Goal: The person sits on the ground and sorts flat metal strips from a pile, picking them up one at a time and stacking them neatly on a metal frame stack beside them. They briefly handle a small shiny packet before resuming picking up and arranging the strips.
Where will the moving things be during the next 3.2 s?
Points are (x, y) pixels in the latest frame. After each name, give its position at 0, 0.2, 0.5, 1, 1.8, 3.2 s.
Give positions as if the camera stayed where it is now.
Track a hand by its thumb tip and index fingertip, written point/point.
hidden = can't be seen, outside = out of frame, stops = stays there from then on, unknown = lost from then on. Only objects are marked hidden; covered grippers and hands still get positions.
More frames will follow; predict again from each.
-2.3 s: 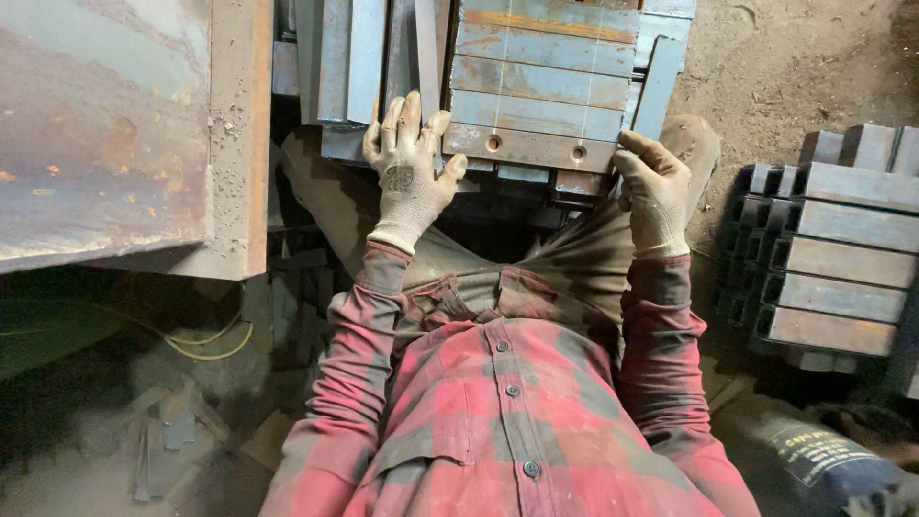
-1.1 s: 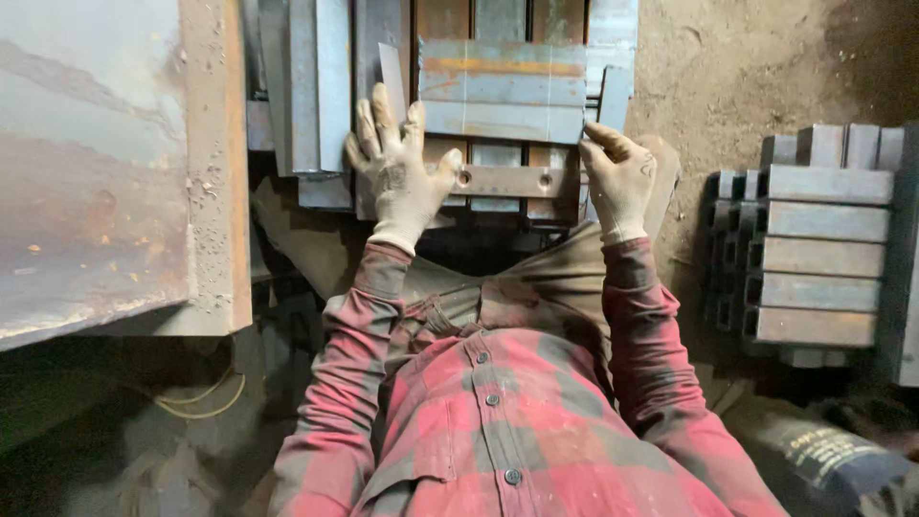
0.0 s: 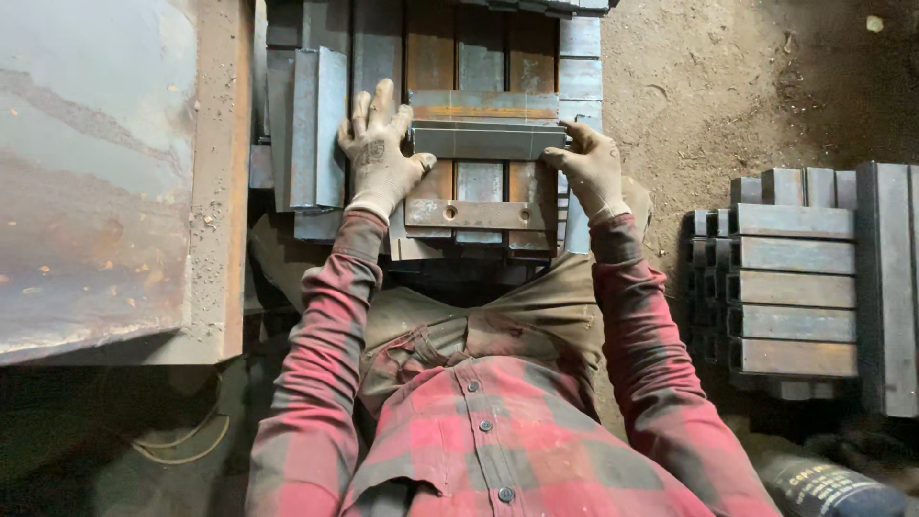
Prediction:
bunch of scribed flat steel strips: (485, 135) (488, 135) (486, 125) (491, 123) (489, 140) (485, 197)
left hand: (431, 161)/(409, 113) (432, 158)/(413, 116) (429, 141)/(396, 82) (429, 145)/(423, 94) (424, 157)/(422, 125) (425, 154)/(428, 140)
right hand: (547, 151)/(553, 123) (548, 152)/(551, 134) (549, 141)/(555, 122) (551, 132)/(573, 62) (553, 155)/(565, 132) (542, 247)/(550, 264)

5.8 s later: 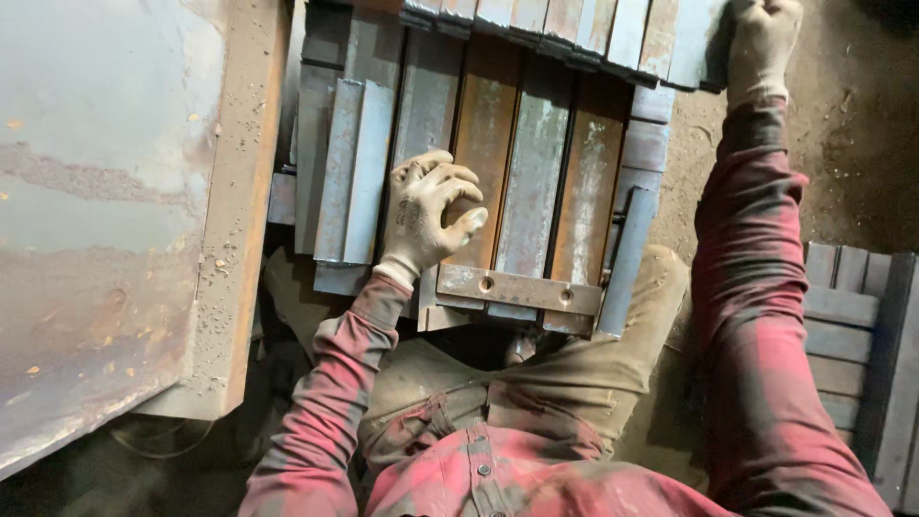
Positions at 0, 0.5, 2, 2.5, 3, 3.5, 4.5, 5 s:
blue steel strip with rust streak: hidden hidden hidden hidden hidden (357, 202) (498, 280) (539, 276)
plain blue-grey steel strip: (369, 172) (369, 172) (370, 160) (390, 166) (485, 183) (518, 211) (588, 271) (588, 271)
left hand: (481, 214)/(473, 203) (485, 214)/(477, 206) (367, 196)/(330, 178) (381, 191)/(357, 191) (436, 193)/(414, 190) unknown

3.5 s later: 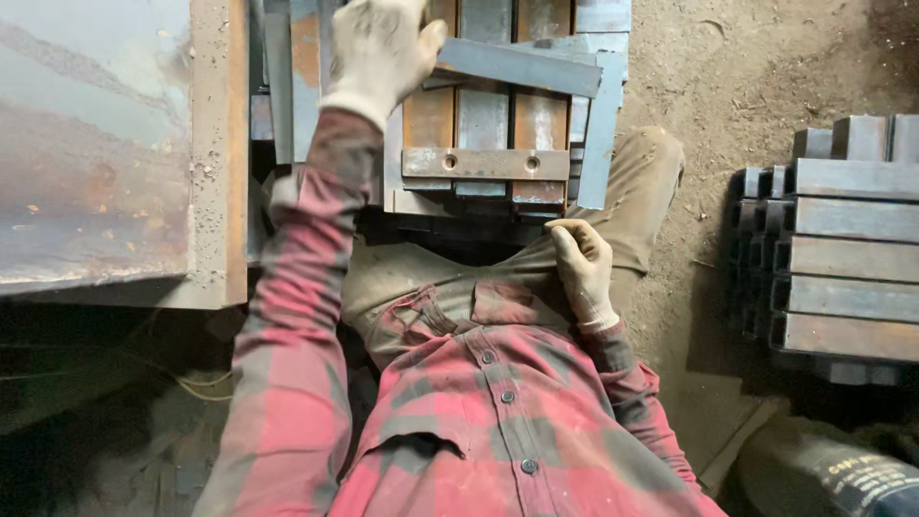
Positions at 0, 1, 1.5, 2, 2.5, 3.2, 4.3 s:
steel try square: (393, 158) (393, 158) (393, 158) (393, 158) (393, 158) (356, 143) (293, 125)
blue steel strip with rust streak: (306, 72) (448, 130) (494, 128) (481, 129) (481, 130) (476, 137) (476, 137)
plain blue-grey steel strip: (441, 33) (514, 74) stops
right hand: (557, 232)/(550, 227) (587, 196)/(575, 183) (589, 147)/(585, 126) (579, 147)/(577, 127) (582, 146)/(579, 130) (571, 216)/(568, 202) (602, 90)/(597, 97)

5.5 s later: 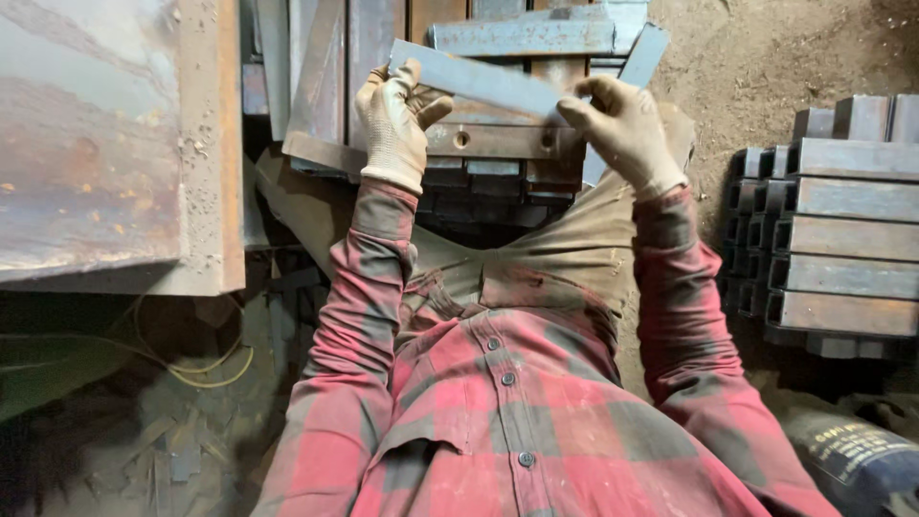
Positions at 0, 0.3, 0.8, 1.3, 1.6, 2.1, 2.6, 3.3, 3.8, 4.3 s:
plain blue-grey steel strip: (484, 82) (505, 60) (501, 73) stops
left hand: (405, 61)/(407, 54) (419, 42)/(416, 53) (400, 69)/(406, 51) (405, 75)/(402, 54) (418, 74)/(412, 58) (446, 161)/(404, 95) (434, 171)/(406, 94) (428, 166)/(407, 96) (422, 162)/(408, 128) (424, 162)/(408, 125)
right hand: (573, 96)/(578, 91) (590, 58)/(587, 66) (593, 65)/(592, 68) (605, 59)/(607, 68) (646, 29)/(637, 51) (603, 102)/(595, 89) (595, 112)/(596, 96) (592, 152)/(587, 135) (594, 147)/(593, 127) (594, 142)/(590, 121)

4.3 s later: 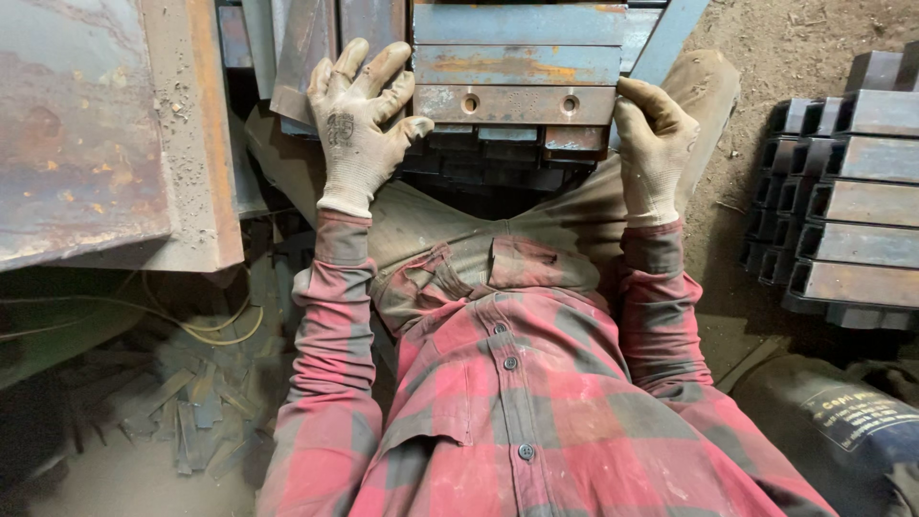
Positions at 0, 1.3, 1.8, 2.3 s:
right hand: (624, 102)/(621, 77) outside unknown

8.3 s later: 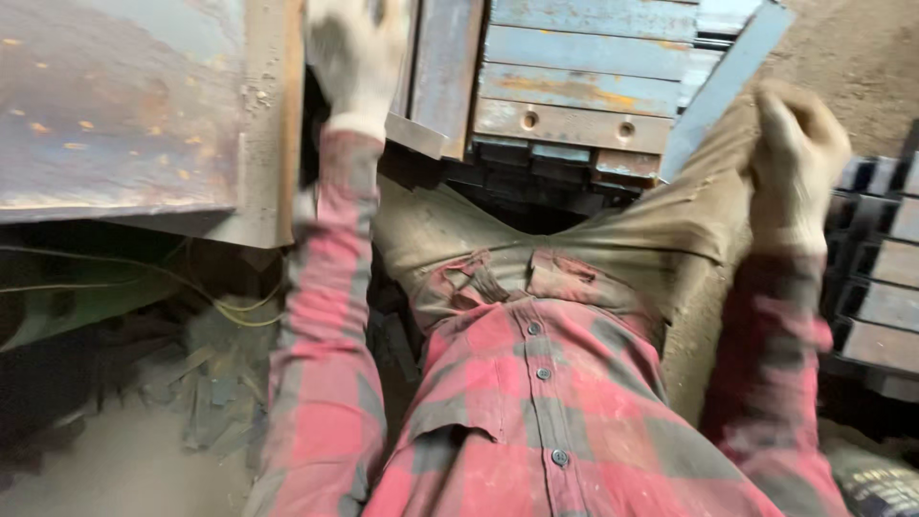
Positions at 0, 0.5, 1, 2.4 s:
steel try square: (408, 101) (376, 71) (385, 118) (656, 123)
left hand: outside (401, 104)/(330, 102) (382, 185)/(386, 185) (570, 188)/(598, 150)
right hand: (768, 96)/(760, 96) (701, 245)/(697, 236) (665, 230)/(660, 219) (656, 181)/(659, 180)

